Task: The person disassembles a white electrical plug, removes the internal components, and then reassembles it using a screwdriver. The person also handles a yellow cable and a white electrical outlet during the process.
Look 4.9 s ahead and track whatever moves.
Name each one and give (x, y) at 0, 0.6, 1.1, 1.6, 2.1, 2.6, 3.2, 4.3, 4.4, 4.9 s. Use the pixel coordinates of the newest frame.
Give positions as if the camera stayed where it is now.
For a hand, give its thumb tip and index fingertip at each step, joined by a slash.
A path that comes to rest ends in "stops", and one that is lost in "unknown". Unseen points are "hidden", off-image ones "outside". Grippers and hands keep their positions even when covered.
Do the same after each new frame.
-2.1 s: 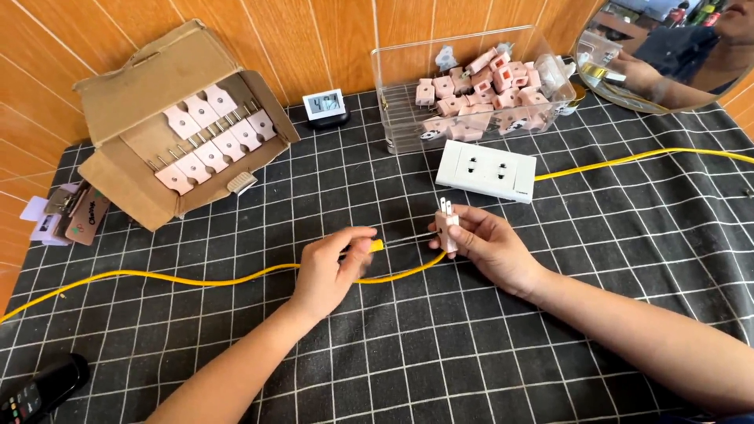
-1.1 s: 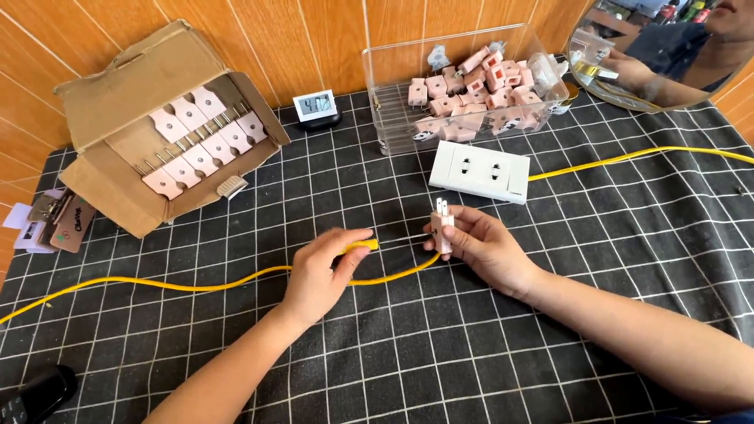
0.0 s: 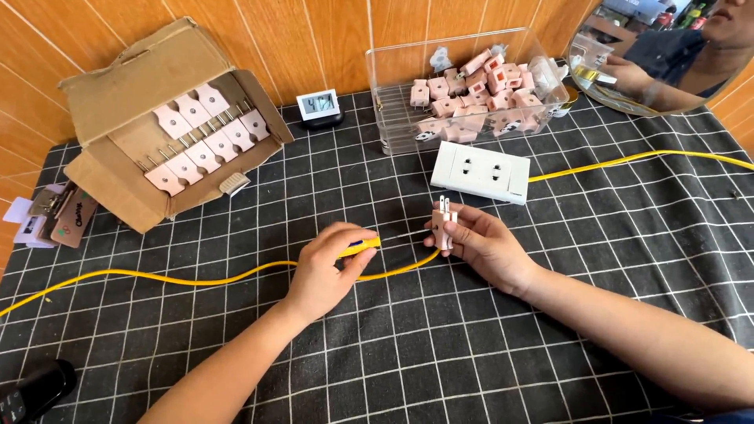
yellow-handled screwdriver: (373, 243) (375, 250) (389, 294) (383, 289) (383, 291) (383, 292) (390, 305) (377, 247) stops
pale pink plug body half: (447, 228) (455, 230) (463, 237) (474, 224) (476, 218) (487, 206) (498, 202) stops
pale pink plug cover half: (438, 230) (445, 227) (443, 226) (491, 212) (478, 221) (478, 207) stops
white electrical outlet: (479, 172) (479, 172) (479, 172) (479, 172) (479, 172) (491, 158) stops
metal plug prong: (442, 204) (466, 211) (458, 206) (449, 201) (450, 203) (451, 204) hidden (441, 219) stops
metal plug prong: (448, 205) (471, 213) (459, 213) (447, 213) (450, 216) (451, 217) hidden (452, 225) stops
left hand: (372, 251)/(377, 235) (375, 254)/(382, 242) (391, 276)/(392, 271) (387, 272)/(386, 265) (387, 273)/(387, 267) (388, 277)/(389, 267) (395, 288)/(393, 282) (378, 252)/(380, 237) stops
right hand: (445, 223)/(431, 207) (448, 219)/(441, 217) (457, 208)/(434, 215) (467, 228)/(461, 208) (469, 231)/(472, 200) (475, 219)/(487, 190) (453, 230)/(445, 224) stops

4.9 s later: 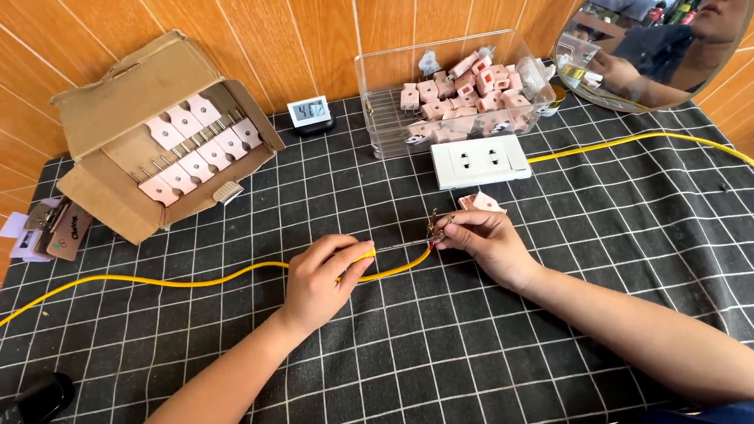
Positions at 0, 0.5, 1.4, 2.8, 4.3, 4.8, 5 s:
yellow-handled screwdriver: (371, 252) (371, 252) (371, 257) (385, 294) (372, 255) (372, 257) (374, 262)
metal plug prong: (432, 225) (432, 224) (432, 230) (429, 219) (404, 217) stops
left hand: (367, 257)/(372, 245) (366, 260)/(373, 248) (363, 252)/(371, 250) (384, 289)/(383, 283) (366, 261)/(377, 247) stops
right hand: (446, 227)/(436, 223) (444, 230)/(436, 227) (442, 234)/(435, 231) (450, 226)/(446, 223) (448, 230)/(441, 232) stops

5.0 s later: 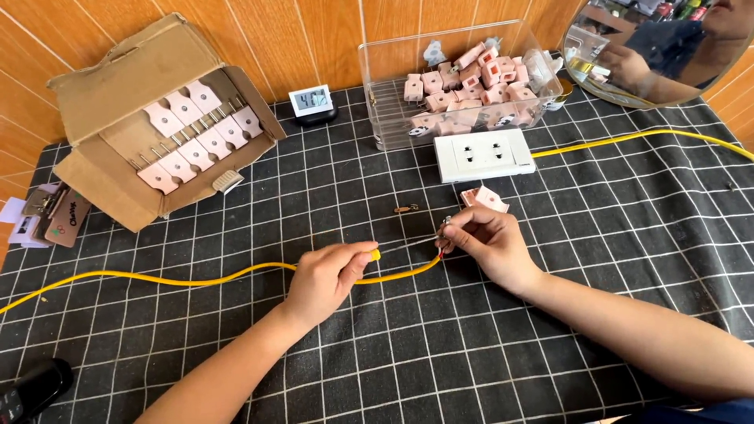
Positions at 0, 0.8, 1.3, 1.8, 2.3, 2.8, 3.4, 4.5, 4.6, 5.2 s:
yellow-handled screwdriver: (375, 254) (369, 247) (373, 267) (391, 348) (373, 303) (357, 309) (384, 338) (382, 263) stops
pale pink plug body half: (491, 199) (491, 199) (491, 199) (491, 199) (488, 202) (447, 237) (421, 295) (459, 230) stops
yellow cable with stripped end: (214, 281) (202, 282) (191, 272) (152, 226) stops
metal plug prong: (445, 227) (443, 227) (470, 201) (425, 303) (402, 271) (396, 260) (413, 291) (445, 220) stops
left hand: (368, 253)/(379, 242) (365, 245)/(370, 236) (360, 247)/(363, 244) (407, 299)/(421, 288) (390, 270)/(397, 264) (380, 263)/(388, 256) (395, 290)/(411, 286) (368, 272)/(381, 258) stops
right hand: (444, 229)/(441, 231) (443, 229)/(439, 231) (467, 203)/(457, 209) (426, 299)/(413, 298) (477, 208)/(491, 184) (461, 237)/(437, 245) (413, 312)/(424, 322) (444, 233)/(442, 238) (445, 234)/(440, 233) (449, 235)/(446, 227)

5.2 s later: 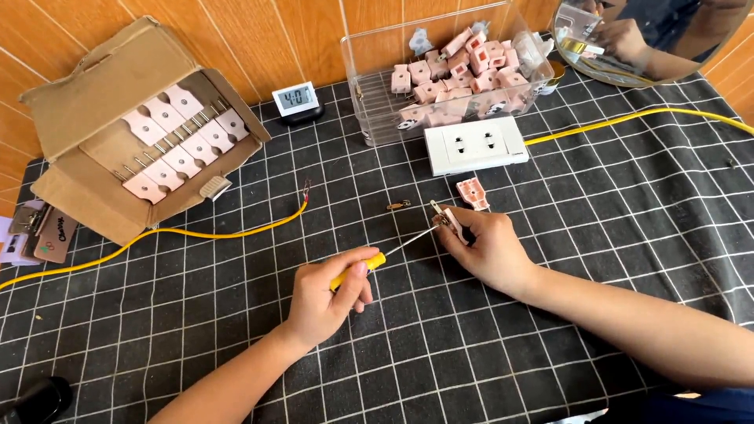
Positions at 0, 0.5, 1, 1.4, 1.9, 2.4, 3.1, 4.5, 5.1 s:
yellow-handled screwdriver: (377, 260) (382, 268) (376, 257) (378, 259) (376, 266) (377, 262) (382, 265) (353, 234) (363, 227)
pale pink plug body half: (454, 224) (454, 223) (450, 224) (448, 229) (449, 229) (447, 231) (448, 230) (440, 221) (440, 252)
metal plug prong: (398, 205) (398, 205) (398, 205) (398, 205) (398, 205) (398, 205) (398, 205) (398, 205) (390, 246)
metal plug prong: (438, 212) (439, 210) (437, 212) (434, 217) (433, 218) (433, 217) (433, 217) (433, 194) (423, 230)
left hand: (362, 268)/(377, 257) (378, 274)/(394, 260) (372, 264)/(384, 251) (373, 268)/(386, 260) (381, 272)/(379, 254) (377, 268)/(382, 254) (378, 270)/(393, 268) (360, 254)/(372, 241) (385, 268)/(389, 250)
right hand: (444, 228)/(441, 220) (443, 226)/(450, 232) (442, 228)/(443, 228) (439, 232)/(438, 228) (437, 234)/(440, 232) (438, 233)/(438, 231) (439, 233)/(437, 224) (440, 204)/(424, 229) (438, 230)/(435, 262)

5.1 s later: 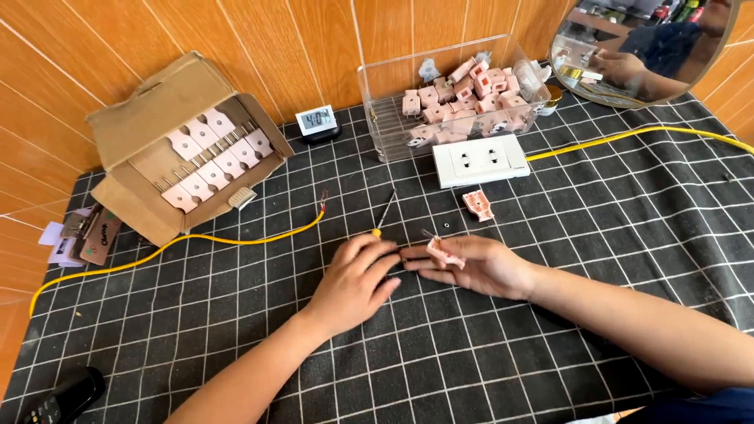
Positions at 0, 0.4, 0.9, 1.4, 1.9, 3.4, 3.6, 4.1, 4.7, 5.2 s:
yellow-handled screwdriver: (377, 232) (377, 232) (377, 232) (377, 232) (377, 232) (377, 239) (375, 237) (383, 254) stops
pale pink plug body half: (444, 253) (443, 258) (428, 279) (425, 288) (425, 287) (437, 256) (451, 235) (457, 223) (453, 230) (452, 239)
metal plug prong: (399, 254) (396, 267) (410, 280) (411, 288) (413, 288) (423, 248) (442, 221) (451, 208) (445, 217) (442, 223)
metal plug prong: (430, 238) (430, 242) (414, 266) (412, 276) (412, 276) (432, 242) (454, 218) (463, 208) (456, 216) (449, 222)
left hand: (395, 276)/(399, 259) (389, 268)/(391, 265) (399, 281)/(409, 281) (403, 282)/(408, 284) (401, 281)/(408, 284) (379, 258)/(377, 237) (366, 257)/(367, 235) (381, 262)/(381, 244) (383, 270)/(385, 254) (379, 269)/(392, 261)
right hand: (443, 238)/(442, 268) (441, 246)/(444, 276) (424, 277)/(423, 296) (420, 287)/(427, 308) (420, 287)/(426, 307) (432, 257)/(422, 266) (448, 231)/(433, 232) (455, 220)/(444, 212) (448, 230)/(439, 214) (445, 240)/(442, 219)

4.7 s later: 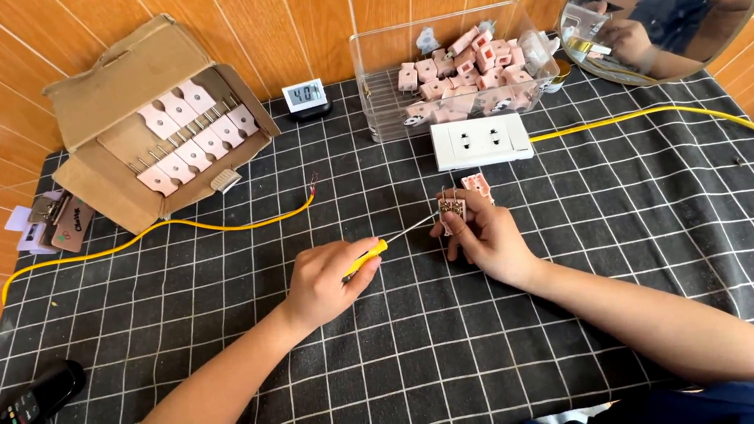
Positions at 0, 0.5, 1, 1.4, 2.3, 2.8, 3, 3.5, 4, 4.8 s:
yellow-handled screwdriver: (378, 247) (380, 249) (373, 243) (377, 243) (374, 242) (369, 230) (368, 229) (350, 239) stops
pale pink plug body half: (452, 214) (450, 223) (450, 223) (449, 224) (455, 211) (476, 185) (471, 191) (462, 208) (404, 230) (402, 235)
pale pink plug cover half: (477, 187) (477, 187) (477, 187) (477, 187) (477, 187) (481, 200) (473, 205) (470, 234) (402, 256) (382, 251)
metal plug prong: (444, 200) (440, 206) (436, 210) (435, 212) (442, 199) (468, 176) (462, 184) (457, 192) (403, 211) (405, 217)
metal plug prong: (456, 199) (448, 205) (443, 208) (442, 210) (449, 198) (478, 174) (471, 180) (470, 192) (414, 214) (415, 221)
left hand: (377, 257)/(380, 240) (373, 256)/(388, 247) (372, 251)/(382, 239) (373, 252)/(384, 247) (367, 250)/(386, 246) (353, 240)/(366, 234) (353, 240)/(365, 234) (383, 252)/(391, 237) (409, 281)/(390, 228) (398, 270)/(380, 229)
right hand: (447, 214)/(437, 197) (443, 224)/(440, 202) (445, 231)/(440, 207) (445, 233)/(441, 207) (453, 225)/(451, 200) (472, 191)/(475, 180) (470, 197)/(472, 185) (452, 214)/(447, 209) (391, 227)/(382, 230) (396, 229)/(388, 232)

